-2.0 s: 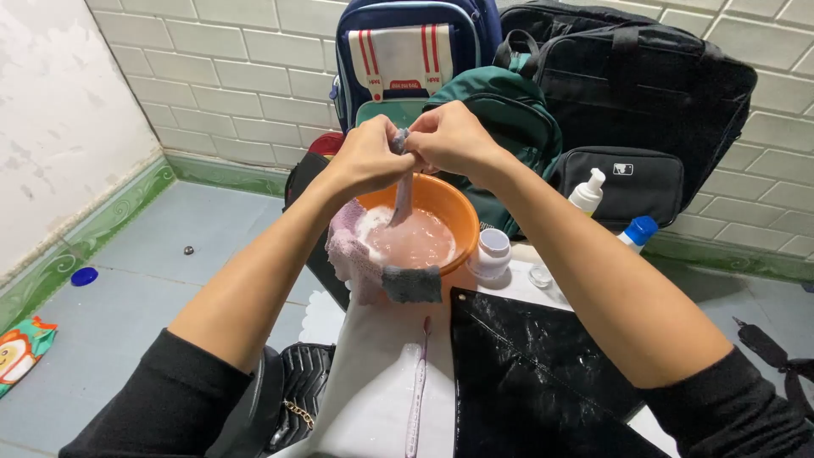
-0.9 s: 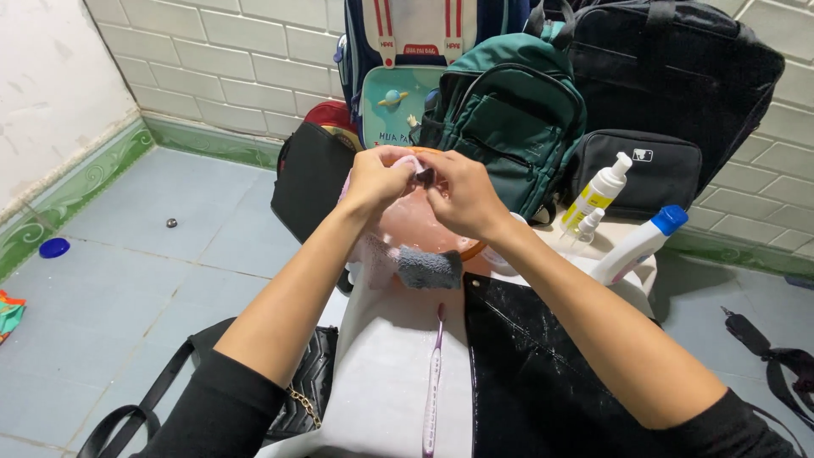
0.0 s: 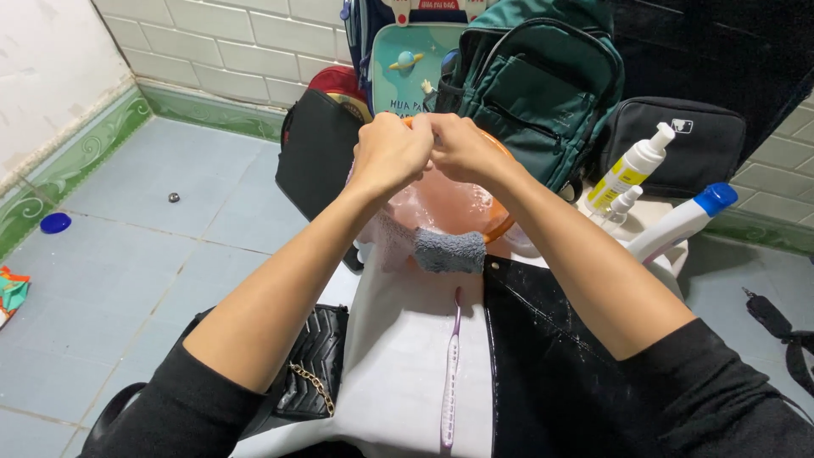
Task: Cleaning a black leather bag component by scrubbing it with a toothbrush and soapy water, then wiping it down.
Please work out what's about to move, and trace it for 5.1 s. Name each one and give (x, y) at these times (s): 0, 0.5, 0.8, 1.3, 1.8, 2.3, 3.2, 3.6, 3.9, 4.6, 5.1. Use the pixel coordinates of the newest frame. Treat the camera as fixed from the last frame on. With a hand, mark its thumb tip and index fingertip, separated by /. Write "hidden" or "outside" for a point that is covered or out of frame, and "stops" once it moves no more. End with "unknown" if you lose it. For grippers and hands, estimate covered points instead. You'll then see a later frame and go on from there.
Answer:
small grey and pink cloth: (425, 125) (431, 122) (434, 120) (452, 144) (474, 174) (502, 212) outside outside outside (618, 453) outside
left hand: (423, 126)/(426, 160) (419, 123)/(425, 145) (438, 135)/(434, 112) (451, 107)/(447, 138) (461, 14)/(448, 71) (536, 161)/(507, 193) outside outside outside (569, 443)/(562, 422) outside
right hand: (419, 149)/(415, 144) (409, 153)/(405, 170) (450, 85)/(432, 120) (462, 103)/(446, 131) (519, 68)/(472, 86) (578, 168)/(544, 154) outside outside outside outside/(607, 436) outside

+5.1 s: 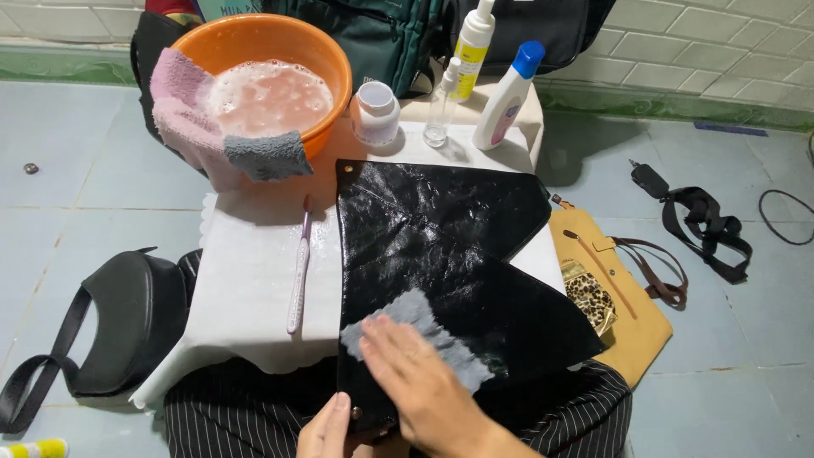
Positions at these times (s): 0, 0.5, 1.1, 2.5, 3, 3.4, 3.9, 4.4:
small grey and pink cloth: (417, 336) (352, 451) (412, 366) (434, 402) (432, 403) (395, 325) (365, 260) (295, 164)
left hand: (338, 402)/(362, 389) (299, 403)/(368, 388) (319, 395)/(358, 388) (407, 392)/(371, 309) (383, 386)/(406, 363) (345, 341)/(357, 316) (318, 277)/(320, 264) (225, 190)/(251, 194)
right hand: (385, 382)/(363, 337) outside/(372, 434) (371, 400)/(358, 374) (477, 384)/(466, 328) (496, 392)/(463, 371) (458, 346)/(421, 319) (391, 278)/(378, 232) (396, 133)/(333, 144)

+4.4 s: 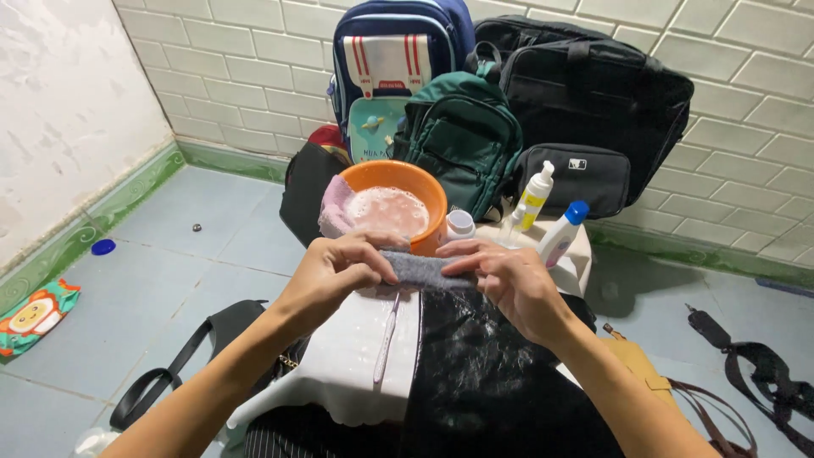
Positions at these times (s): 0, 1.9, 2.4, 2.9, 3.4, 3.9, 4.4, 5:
small grey and pink cloth: (424, 270) hidden (402, 154) (400, 163) (398, 166) (396, 168) (408, 147) (390, 147)
right hand: (487, 263)/(446, 262) (403, 194)/(401, 172) (412, 169)/(404, 142) (389, 171)/(392, 150) (394, 153)/(410, 162) (399, 148)/(398, 156) (401, 145)/(394, 156) (395, 163)/(397, 175)

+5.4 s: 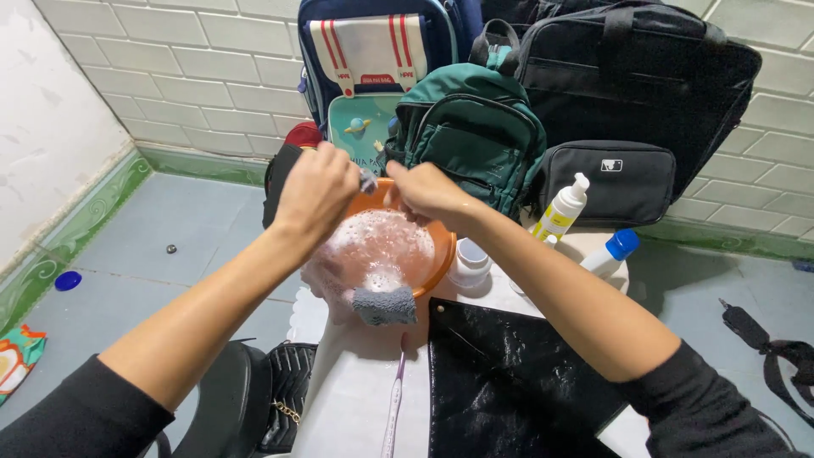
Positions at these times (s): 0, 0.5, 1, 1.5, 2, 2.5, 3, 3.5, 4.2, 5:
small grey and pink cloth: (365, 181) (326, 237) (367, 445) outside outside outside outside outside outside outside
white plastic jar: (469, 263) (469, 263) (469, 263) (469, 263) (469, 263) (469, 263) (469, 263) (469, 263) (474, 269) outside
left hand: (346, 179)/(346, 173) (345, 251)/(328, 226) (359, 398)/(363, 392) outside/(405, 447) outside outside outside/(337, 453) (319, 455)/(313, 445) outside/(317, 436) outside/(298, 433)
right hand: (390, 171)/(389, 203) (408, 200)/(396, 175) (411, 419)/(400, 403) outside outside outside outside/(364, 455) outside/(345, 442) (455, 285)/(498, 250) (380, 442)/(416, 457)

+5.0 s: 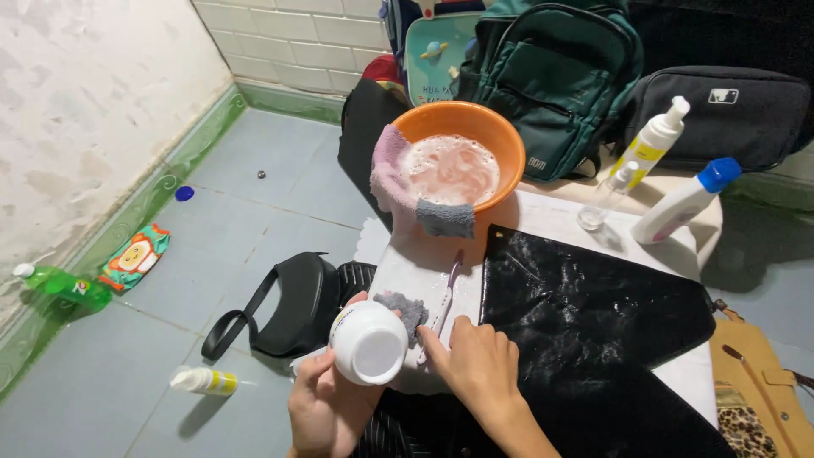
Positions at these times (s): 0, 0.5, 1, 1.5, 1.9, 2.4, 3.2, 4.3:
purple and white toothbrush: (444, 305) (523, 375) (474, 410) (472, 449) (533, 432) (583, 351) outside outside
white plastic jar: (369, 341) (369, 331) (394, 338) (416, 368) (391, 347) (387, 353) (463, 375) (414, 360)
left hand: (333, 351)/(364, 299) (327, 323)/(363, 285) (361, 341)/(387, 292) (383, 369)/(406, 311) (357, 346)/(394, 302) (352, 349)/(391, 324) (435, 360)/(456, 318) (429, 400)/(470, 342)
right hand: (432, 331)/(463, 351) (557, 436)/(539, 396) outside/(498, 428) outside/(477, 447) outside/(569, 448) (600, 378)/(598, 356) outside outside

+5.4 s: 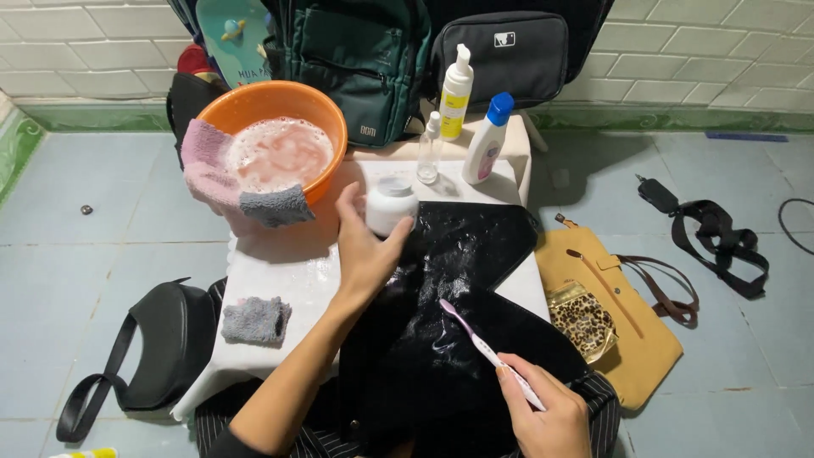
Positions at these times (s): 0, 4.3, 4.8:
purple and white toothbrush: (487, 351) (531, 252) (509, 309)
white plastic jar: (390, 206) (371, 155) (371, 155)
right hand: (503, 382)/(503, 366) (539, 278)/(545, 260) (529, 350)/(524, 321)

